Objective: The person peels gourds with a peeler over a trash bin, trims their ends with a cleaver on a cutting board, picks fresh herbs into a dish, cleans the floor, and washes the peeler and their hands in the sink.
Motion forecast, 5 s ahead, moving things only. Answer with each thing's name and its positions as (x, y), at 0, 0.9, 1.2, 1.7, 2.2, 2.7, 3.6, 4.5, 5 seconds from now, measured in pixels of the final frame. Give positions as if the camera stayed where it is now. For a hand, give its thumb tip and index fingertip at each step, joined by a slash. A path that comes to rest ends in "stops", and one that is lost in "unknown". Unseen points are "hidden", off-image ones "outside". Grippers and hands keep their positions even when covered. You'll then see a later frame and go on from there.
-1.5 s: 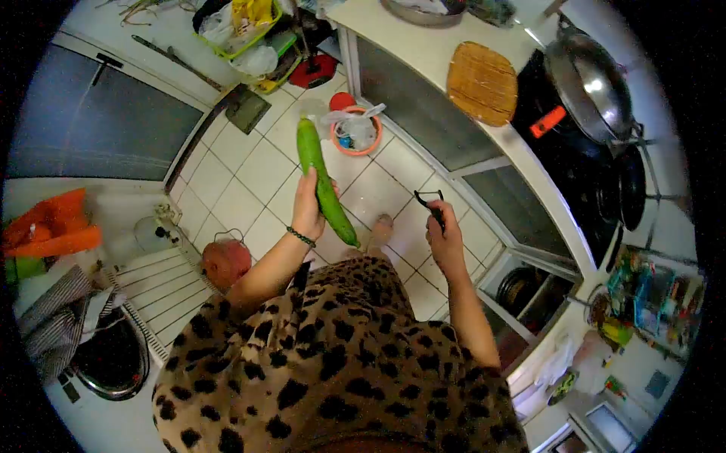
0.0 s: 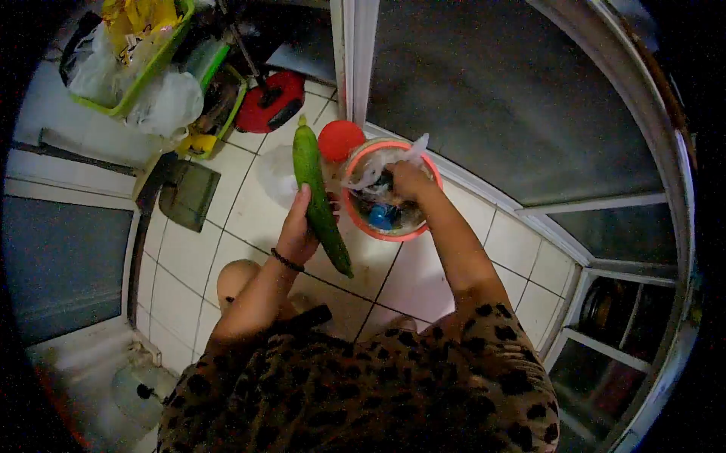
long green gourd: (316, 200) (336, 196) (343, 201) (354, 201) (358, 205) (396, 203) (370, 177) (357, 139) (388, 188)
black peeler: (387, 179) (427, 192) (428, 198) (433, 200) (439, 175) (432, 145) (425, 185) (396, 229) (410, 132)
orange trash bin with liner: (391, 190) (390, 192) (393, 194) (397, 193) (401, 247) stops
left hand: (301, 183)/(326, 184) (332, 180)/(340, 179) (340, 185)/(349, 185) (356, 186)/(356, 186) (341, 185)/(369, 190) (391, 183)/(404, 177) (354, 146)/(377, 156) (329, 115)/(352, 110) (378, 160)/(401, 161)
right hand: (401, 191)/(393, 178) (431, 205)/(440, 184) (431, 210)/(441, 191) (432, 210)/(442, 192) (441, 191)/(445, 168) (441, 175)/(441, 149) (426, 197)/(428, 183) (410, 241)/(408, 226) (428, 156)/(429, 136)

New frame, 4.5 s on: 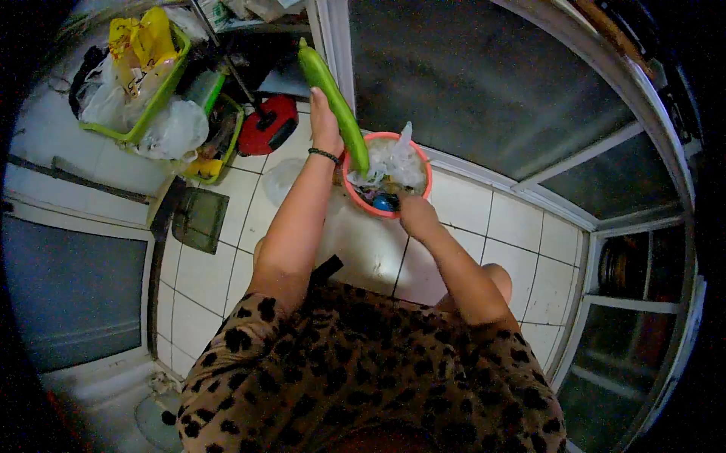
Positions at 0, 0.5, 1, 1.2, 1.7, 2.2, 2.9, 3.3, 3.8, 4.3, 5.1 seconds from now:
long green gourd: (339, 109) (371, 138) (331, 114) (350, 138) (333, 119) (351, 135) (324, 124) (366, 145) (332, 119) (371, 149) (370, 155)
black peeler: (390, 196) (381, 86) (395, 195) (398, 111) (360, 161) (382, 93) (394, 189) (361, 84) (383, 198) (372, 102) (372, 93)
left hand: (312, 89)/(333, 87) (357, 110)/(379, 116) (303, 92)/(329, 93) (329, 107)/(359, 115) (306, 99)/(333, 99) (336, 117)/(342, 112) (293, 102)/(322, 100) (348, 115)/(369, 118) (298, 100)/(314, 95) (357, 120)/(372, 123) (360, 118)/(378, 126)
right hand: (405, 205)/(401, 192) (400, 102)/(397, 86) (404, 203)/(401, 191) (405, 121)/(404, 107) (380, 178)/(375, 163) (400, 109)/(396, 90) (400, 194)/(396, 182) (380, 95)/(379, 82) (398, 207)/(394, 195) (394, 119)/(391, 106) (393, 108)/(388, 92)

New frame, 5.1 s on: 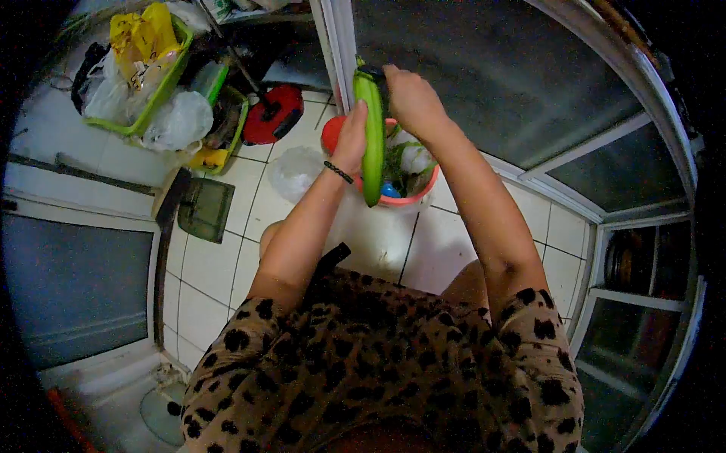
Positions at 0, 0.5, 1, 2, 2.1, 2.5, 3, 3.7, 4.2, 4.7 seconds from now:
long green gourd: (373, 136) (347, 116) (367, 134) (360, 130) (350, 123) (343, 131) (365, 144) (334, 115) (351, 132) (357, 128)
black peeler: (374, 74) (381, 186) (372, 73) (366, 111) (370, 143) (385, 186) (385, 93) (409, 186) (381, 155) (359, 103)
left hand: (362, 98)/(381, 107) (321, 87)/(338, 87) (355, 97)/(372, 99) (349, 92)/(363, 94) (332, 89)/(346, 89) (323, 95)/(334, 99) (351, 99)/(367, 108) (312, 72)/(327, 79) (326, 99)/(349, 104) (343, 101)/(350, 99)
right hand: (396, 89)/(391, 72) (401, 198)/(395, 185) (396, 90)/(392, 80) (388, 125)/(383, 106) (389, 161)/(384, 142) (404, 198)/(400, 187) (403, 109)/(401, 97) (416, 201)/(416, 186) (380, 163)/(383, 150) (378, 115)/(373, 99)

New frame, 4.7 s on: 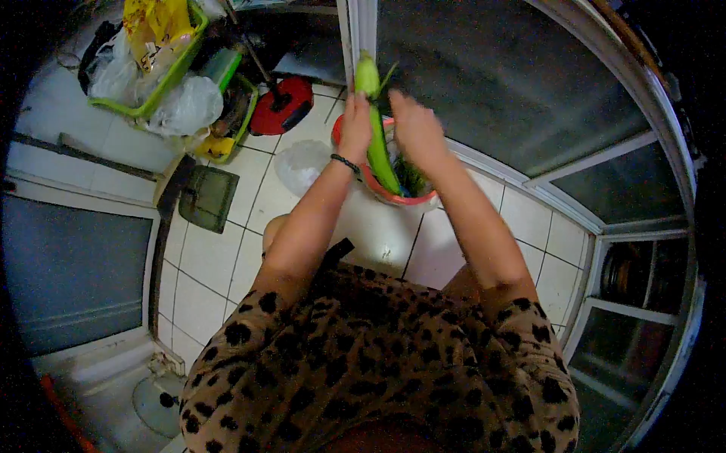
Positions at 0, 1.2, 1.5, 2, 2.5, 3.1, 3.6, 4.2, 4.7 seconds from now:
long green gourd: (374, 125) (361, 111) (361, 125) (368, 123) (364, 118) (362, 117) (367, 120) (338, 126) (378, 141)
black peeler: (381, 100) (392, 179) (417, 135) (381, 127) (420, 137) (399, 173) (384, 123) (415, 168) (417, 135)
left hand: (363, 96)/(368, 95) (346, 79)/(360, 85) (345, 85)/(367, 95) (356, 84)/(371, 86) (358, 84)/(367, 91) (349, 78)/(356, 85) (355, 81)/(365, 84) (309, 84)/(344, 87) (361, 91)/(388, 96)
right hand: (400, 114)/(395, 97) (411, 192)/(405, 175) (425, 148)/(420, 131) (401, 149)/(397, 132) (431, 151)/(428, 136) (416, 180)/(411, 164) (408, 140)/(401, 117) (432, 180)/(430, 168) (417, 142)/(418, 131)

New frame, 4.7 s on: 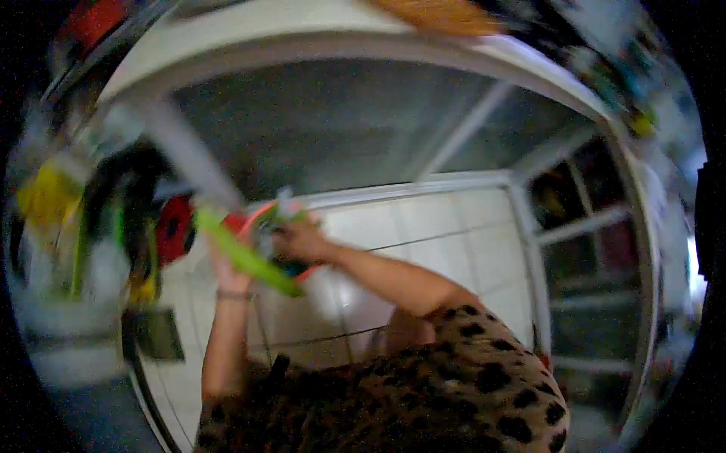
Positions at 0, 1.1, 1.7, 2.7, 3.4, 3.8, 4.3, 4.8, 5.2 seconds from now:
long green gourd: (244, 255) (666, 238) (661, 238) (661, 238) (661, 238) hidden hidden hidden hidden
short green gourd: hidden hidden hidden (679, 154) (553, 158) (307, 199) (267, 235) (262, 252) (271, 242)
black peeler: (270, 233) (669, 250) (680, 199) hidden (613, 74) (354, 135) (262, 190) (254, 213) (268, 228)
translucent white plastic bag: hidden (649, 191) (649, 191) (660, 184) (207, 258) (216, 263) (227, 280) stops
left hand: (209, 225)/(230, 217) (346, 340)/(357, 347) (663, 182)/(661, 178) (652, 184)/(652, 165) (190, 306)/(209, 298) (212, 280)/(210, 288) (284, 245)/(273, 227) (258, 250)/(261, 239) (261, 239)/(267, 230)
right hand: (271, 241)/(271, 227) (668, 243)/(663, 245) (680, 198)/(677, 201) (690, 137)/(689, 139) (590, 71)/(582, 71) (329, 151)/(333, 154) (249, 208)/(254, 204) (269, 210)/(262, 204) (286, 230)/(281, 224)

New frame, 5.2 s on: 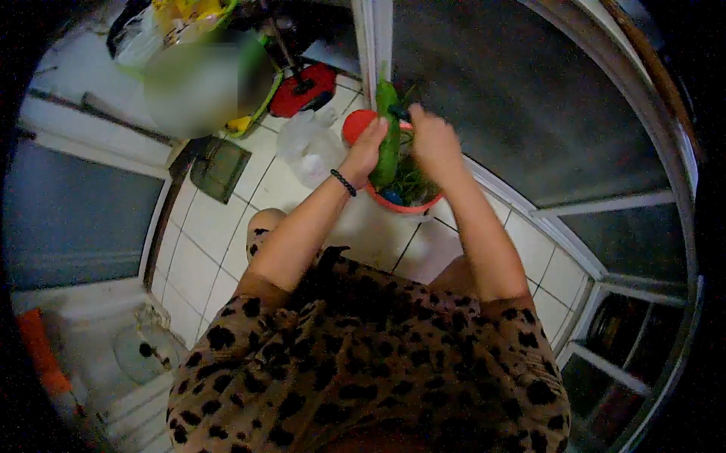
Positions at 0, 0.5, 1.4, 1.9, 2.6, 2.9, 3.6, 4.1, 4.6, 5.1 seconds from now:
short green gourd: (387, 134) (375, 125) (378, 118) (379, 118) (389, 133) (372, 112) (378, 123) (387, 134) (375, 120) (380, 126)
black peeler: (399, 113) (416, 166) (420, 155) (390, 161) (397, 112) (399, 189) (386, 170) (401, 99) (416, 167) (384, 133)
left hand: (380, 121)/(390, 120) (372, 110)/(384, 115) (366, 101)/(382, 104) (369, 100)/(386, 104) (379, 112)/(395, 118) (356, 93)/(380, 99) (369, 101)/(381, 108) (386, 111)/(400, 119) (368, 97)/(383, 107) (377, 102)/(389, 104)
right hand: (418, 130)/(417, 120) (421, 176)/(423, 164) (428, 171)/(428, 157) (404, 169)/(404, 160) (409, 129)/(410, 117) (409, 198)/(410, 188) (398, 181)/(399, 173) (413, 111)/(415, 104) (420, 177)/(420, 169) (399, 148)/(399, 140)

